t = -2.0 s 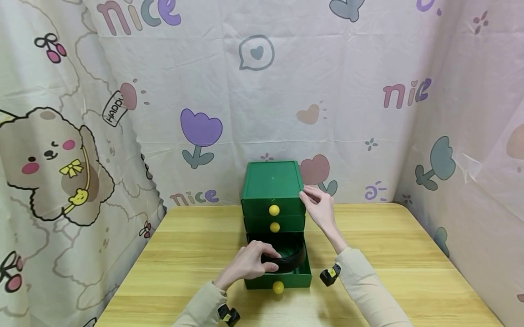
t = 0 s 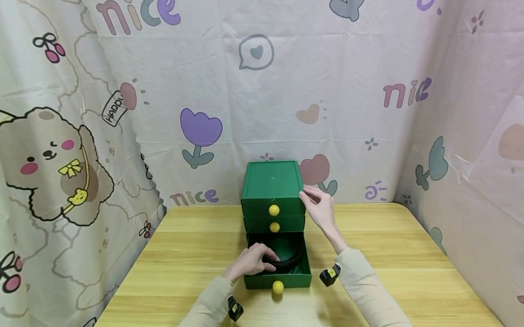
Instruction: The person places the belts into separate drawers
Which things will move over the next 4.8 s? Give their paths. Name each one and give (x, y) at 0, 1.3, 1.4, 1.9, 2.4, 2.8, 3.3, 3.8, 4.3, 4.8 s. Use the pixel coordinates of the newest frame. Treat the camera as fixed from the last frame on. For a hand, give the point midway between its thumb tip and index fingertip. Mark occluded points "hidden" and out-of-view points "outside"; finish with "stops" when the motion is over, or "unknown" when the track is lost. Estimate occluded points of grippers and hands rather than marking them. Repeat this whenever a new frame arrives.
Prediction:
left hand: (272, 270) (272, 274) (272, 274) (274, 271) (277, 265) (276, 270) (276, 277) (276, 284) (275, 292) (274, 292)

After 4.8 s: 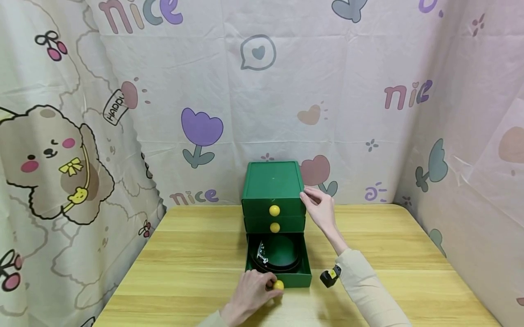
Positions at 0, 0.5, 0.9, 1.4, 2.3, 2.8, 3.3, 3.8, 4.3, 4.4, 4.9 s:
coiled black belt: (277, 253) (277, 252) (277, 251) (277, 250) (276, 249) (276, 247) (275, 246) (275, 244) stops
green drawer with yellow knob: (278, 275) (279, 273) (279, 271) (279, 269) (279, 267) (278, 264) (277, 260) (277, 258) (276, 256) stops
left hand: (275, 293) (275, 289) (276, 288) (276, 285) (275, 282) (274, 278) (273, 274) (272, 271) (272, 269) stops

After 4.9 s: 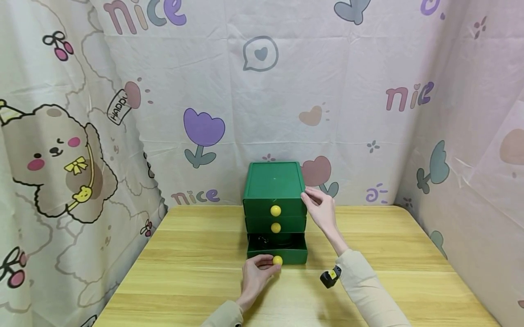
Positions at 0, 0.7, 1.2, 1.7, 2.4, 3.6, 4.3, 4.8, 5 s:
green drawer with yellow knob: (278, 253) (278, 251) (277, 249) (277, 248) (277, 246) (276, 243) stops
left hand: (273, 266) (273, 262) (273, 259) (273, 259) (273, 256) (272, 252) stops

